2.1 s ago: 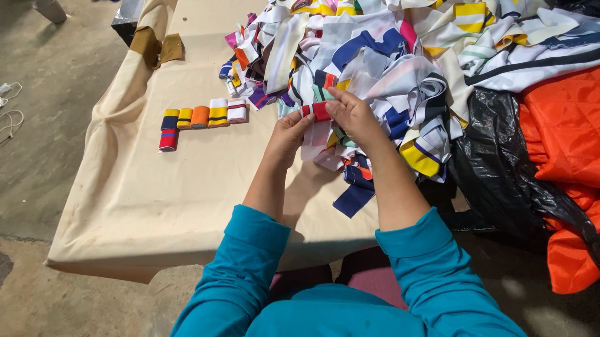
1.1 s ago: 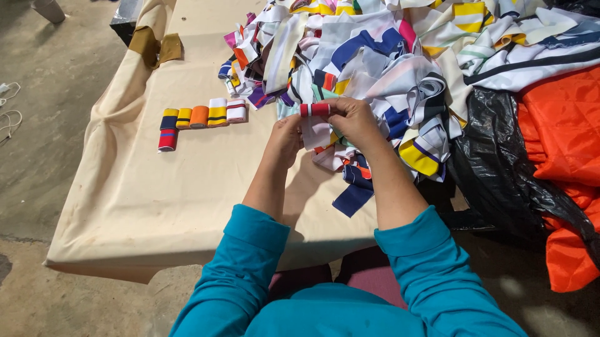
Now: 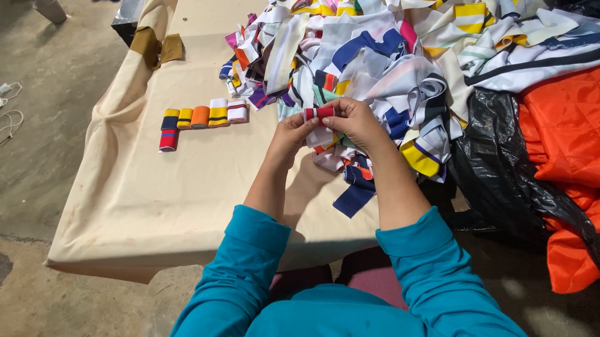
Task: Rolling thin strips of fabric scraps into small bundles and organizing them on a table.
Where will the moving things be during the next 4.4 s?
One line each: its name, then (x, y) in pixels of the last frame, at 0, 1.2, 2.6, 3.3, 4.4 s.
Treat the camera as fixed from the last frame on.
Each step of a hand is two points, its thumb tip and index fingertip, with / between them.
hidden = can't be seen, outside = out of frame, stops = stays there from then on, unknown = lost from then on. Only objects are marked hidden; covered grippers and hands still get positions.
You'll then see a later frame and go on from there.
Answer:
red fabric roll with white stripes: (320, 113) (321, 115) (318, 114) (318, 118) (177, 127)
left hand: (320, 119)/(320, 118) (316, 116)/(319, 122) (314, 114)/(317, 115) (316, 114)/(317, 122) (177, 127)/(176, 122)
right hand: (319, 122)/(319, 109) (328, 113)/(324, 99) (322, 108)/(324, 105) (321, 116)/(322, 118) (308, 132)/(306, 128)

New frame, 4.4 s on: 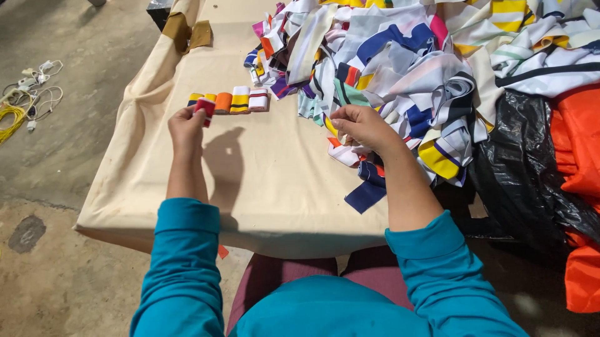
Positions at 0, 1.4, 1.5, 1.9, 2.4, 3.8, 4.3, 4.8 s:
red fabric roll with white stripes: (204, 110) (206, 116) (206, 116) (204, 117) (205, 118) (206, 123) stops
mint green fabric strip with dark stripe: (347, 95) (347, 95) (347, 95) (347, 95) (347, 95) (352, 104) (323, 124) (306, 146)
left hand: (204, 111)/(203, 106) (206, 119)/(194, 113) (202, 117)/(192, 113) (207, 128)/(198, 113) (205, 131)/(202, 120) (337, 98)/(342, 98) (318, 96)/(325, 87) (277, 89)/(297, 85)
right hand: (332, 124)/(330, 121) (333, 120)/(331, 119) (333, 120)/(331, 119) (333, 120)/(331, 119) (333, 120)/(331, 119) (359, 100)/(363, 97) (333, 144)/(326, 146) (327, 140)/(326, 150)

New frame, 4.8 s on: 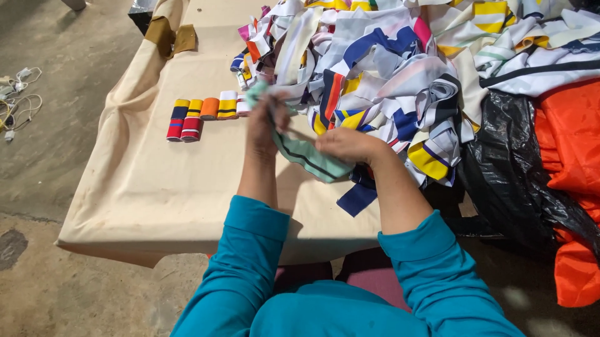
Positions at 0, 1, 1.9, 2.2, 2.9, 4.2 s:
mint green fabric strip with dark stripe: (295, 150) (319, 142) (313, 157) (316, 141) (322, 142) (333, 155)
left hand: (265, 93)/(284, 89) (302, 107)/(324, 122) (300, 107)/(332, 124) (306, 100)/(320, 118) (328, 125)/(337, 116) (350, 115)/(343, 84)
right hand: (316, 143)/(316, 152) (312, 136)/(314, 139) (321, 122)/(315, 115) (351, 91)/(352, 92) (349, 96)/(343, 92) (347, 101)/(339, 98)

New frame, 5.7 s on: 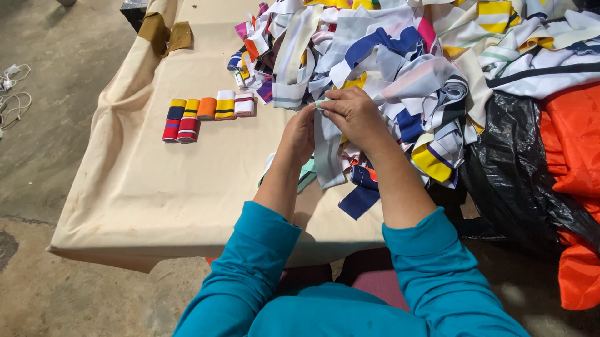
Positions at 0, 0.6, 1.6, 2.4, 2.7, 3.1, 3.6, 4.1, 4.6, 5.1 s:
mint green fabric strip with dark stripe: (326, 140) (328, 126) (327, 127) (325, 130) (326, 130) (328, 126) stops
left hand: (314, 106)/(328, 106) (324, 105)/(332, 104) (334, 105)/(333, 115) (315, 111)/(326, 113) (319, 113)/(327, 113) (326, 113)/(332, 107) (330, 113)/(320, 84) (323, 107)/(328, 110) (329, 109)/(332, 109) (327, 112)/(331, 111)
right hand: (325, 109)/(320, 102) (343, 92)/(338, 83) (326, 110)/(330, 106) (337, 115)/(324, 104) (342, 114)/(327, 104) (341, 97)/(335, 90) (334, 107)/(330, 103) (334, 101)/(332, 98) stops

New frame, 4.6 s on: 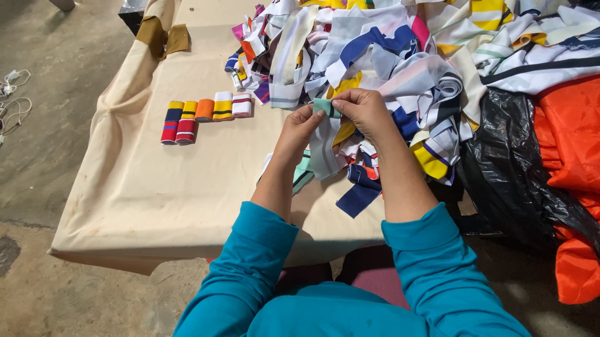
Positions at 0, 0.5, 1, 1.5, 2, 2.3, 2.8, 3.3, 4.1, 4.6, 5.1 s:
left hand: (326, 109)/(329, 109) (324, 112)/(328, 111) (323, 117)/(329, 119) (315, 105)/(326, 111) (317, 112)/(323, 111) (320, 110)/(324, 104) (322, 110)/(325, 109) (315, 109)/(321, 115) (318, 109)/(323, 108) (317, 106)/(321, 104) (323, 108)/(321, 89)
right hand: (332, 103)/(331, 100) (331, 103)/(330, 99) (333, 103)/(333, 98) (332, 111)/(322, 101) (338, 102)/(326, 93) (329, 107)/(326, 105) (330, 99)/(331, 100) (327, 105)/(325, 99) (340, 104)/(322, 95) (331, 101)/(327, 85) (328, 107)/(328, 106)

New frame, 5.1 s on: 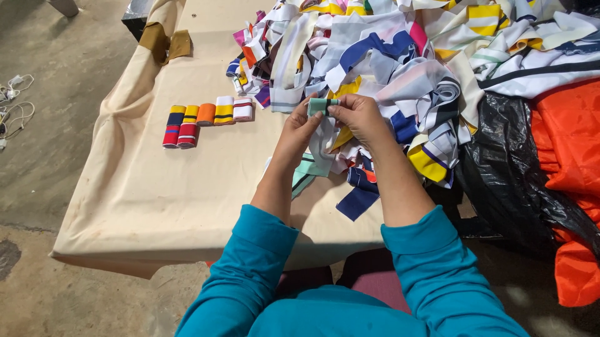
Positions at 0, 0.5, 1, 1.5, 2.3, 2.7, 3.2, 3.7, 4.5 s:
mint green fabric strip with dark stripe: (322, 121) (322, 118) (318, 125) (320, 125) (325, 118) (326, 114) (320, 121) (322, 116) (320, 107)
left hand: (322, 112)/(321, 93) (322, 112)/(327, 116) (314, 110)/(321, 115) (306, 107)/(320, 113) (329, 114)/(327, 98) (324, 112)/(329, 115) (310, 104)/(323, 110) (320, 106)/(328, 105) (326, 110)/(326, 98)
right hand: (328, 111)/(328, 109) (327, 106)/(328, 107) (326, 112)/(320, 102) (334, 114)/(324, 103) (331, 109)/(330, 102) (330, 103)/(329, 97) (336, 112)/(324, 100) (342, 94)/(332, 83) (328, 105)/(326, 102)

